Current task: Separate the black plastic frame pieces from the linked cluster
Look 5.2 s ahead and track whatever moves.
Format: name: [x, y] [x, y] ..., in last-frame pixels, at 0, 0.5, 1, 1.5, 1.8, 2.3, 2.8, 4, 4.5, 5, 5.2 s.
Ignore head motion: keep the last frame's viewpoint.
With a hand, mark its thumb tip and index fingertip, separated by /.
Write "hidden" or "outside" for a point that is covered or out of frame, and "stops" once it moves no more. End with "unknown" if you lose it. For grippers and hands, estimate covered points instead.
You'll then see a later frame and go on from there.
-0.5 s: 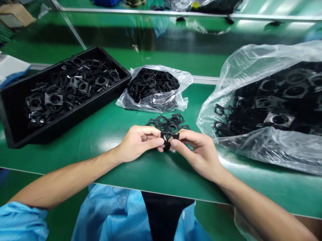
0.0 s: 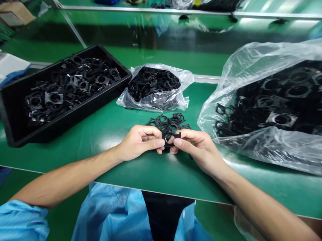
linked cluster of black plastic frames: [170, 140] [169, 139] [169, 141] [167, 148] [166, 147] [170, 144] [168, 140] stops
left hand: [169, 141]/[161, 144] [169, 139]/[163, 141] [168, 140]/[164, 139] [168, 152]/[162, 148] [166, 148]/[162, 144] [168, 144]/[165, 140] [169, 140]/[164, 136] [167, 136]/[164, 137] [167, 138]/[162, 136] [167, 134]/[164, 131] [168, 135]/[164, 133]
right hand: [171, 140]/[172, 146] [172, 138]/[170, 145] [170, 139]/[171, 143] [165, 146]/[172, 149] [169, 145]/[170, 144] [171, 143]/[174, 144] [171, 137]/[173, 137] [170, 138]/[174, 139] [169, 139]/[172, 142] [169, 140]/[171, 136] [169, 140]/[169, 138]

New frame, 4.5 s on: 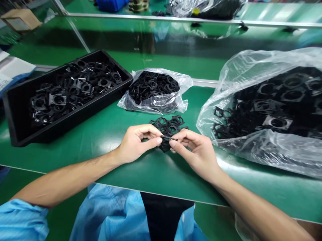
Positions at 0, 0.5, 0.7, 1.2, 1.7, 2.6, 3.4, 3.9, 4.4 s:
linked cluster of black plastic frames: [166, 143] [165, 141] [166, 142] [166, 138] [167, 135] [163, 128] hidden hidden hidden
small pile of black plastic frames: [169, 125] [169, 125] [169, 125] [169, 125] [169, 125] [169, 125] [171, 133] [174, 134] [165, 134]
left hand: [166, 139]/[161, 137] [166, 136]/[163, 133] [167, 137]/[163, 135] [165, 135]/[161, 134] [163, 133]/[162, 129] [159, 117]/[157, 117] [156, 139]/[164, 129] [175, 147]/[181, 139] [174, 145]/[176, 142]
right hand: [167, 140]/[171, 143] [168, 142]/[170, 138] [168, 142]/[168, 140] [168, 138]/[168, 135] [173, 137]/[168, 130] [173, 134]/[172, 133] [175, 135]/[168, 136] [192, 124]/[186, 126] [192, 148]/[192, 153]

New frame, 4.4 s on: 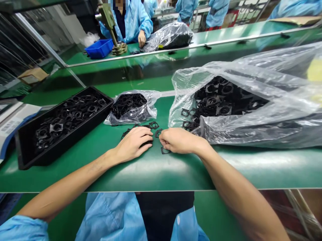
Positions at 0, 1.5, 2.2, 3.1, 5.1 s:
small pile of black plastic frames: [141, 136] [137, 139] [129, 136] [126, 141] [126, 141]
left hand: [151, 144]/[153, 142] [146, 142]/[147, 138] [134, 136]/[138, 136] [160, 115]/[163, 113] [175, 134]/[175, 128]
right hand: [167, 143]/[166, 147] [160, 128]/[158, 130] [150, 138]/[149, 138] [149, 142]/[150, 141] [162, 115]/[158, 121]

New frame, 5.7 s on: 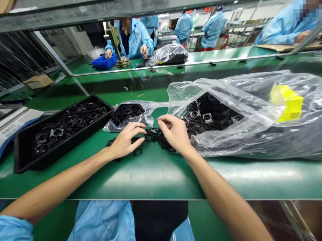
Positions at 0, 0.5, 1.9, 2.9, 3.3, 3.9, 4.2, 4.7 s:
small pile of black plastic frames: [118, 147] [119, 141] [109, 139] stops
left hand: [143, 137]/[146, 134] [135, 143]/[138, 140] [126, 137]/[130, 137] [123, 136]/[124, 130] [124, 137]/[126, 136] [126, 138]/[127, 137] [125, 137]/[126, 136] [126, 134]/[126, 135]
right hand: [158, 121]/[155, 124] [155, 132]/[155, 130] [129, 140]/[131, 136] [126, 136]/[136, 135] [128, 136]/[135, 137] [132, 138]/[134, 136] stops

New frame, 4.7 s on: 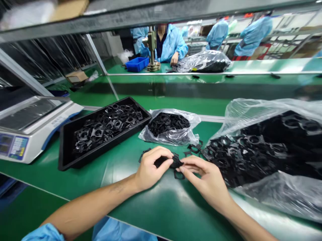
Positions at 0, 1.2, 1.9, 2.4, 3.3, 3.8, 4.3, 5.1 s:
linked cluster of black plastic frames: [176, 162] [175, 166] [177, 168] [175, 164] [176, 169] stops
left hand: [171, 158]/[171, 159] [171, 163]/[170, 165] [171, 166]/[177, 164] [171, 160]/[172, 159] [173, 165]/[171, 164] [174, 163]/[170, 162] [175, 164]/[172, 162] [174, 167]/[175, 169]
right hand: [177, 166]/[178, 163] [177, 167]/[176, 171] [180, 162]/[178, 166] [177, 165]/[178, 163] [176, 169]/[178, 168] [179, 167]/[180, 170] [181, 166]/[179, 167] [177, 170]/[177, 171]

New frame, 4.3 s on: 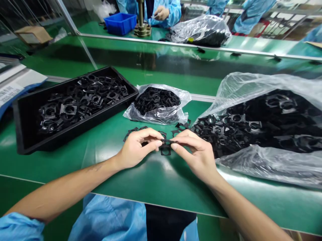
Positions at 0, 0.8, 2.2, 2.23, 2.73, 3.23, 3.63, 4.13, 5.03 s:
linked cluster of black plastic frames: [166, 145] [166, 144] [167, 144] [167, 143] [168, 145] [167, 145] [167, 144] [170, 139] [167, 146]
left hand: [165, 141]/[162, 139] [164, 144]/[164, 145] [163, 143]/[161, 143] [163, 143]/[162, 143] [164, 147]/[161, 149] [165, 146]/[163, 145] [167, 146]/[165, 140] [163, 139]/[165, 133] [165, 144]/[163, 141]
right hand: [170, 143]/[169, 143] [166, 146]/[166, 148] [166, 146]/[168, 144] [166, 146]/[167, 144] [166, 148]/[167, 148] [166, 147]/[166, 149] [165, 143]/[169, 152] [168, 141]/[168, 145] [165, 143]/[170, 153]

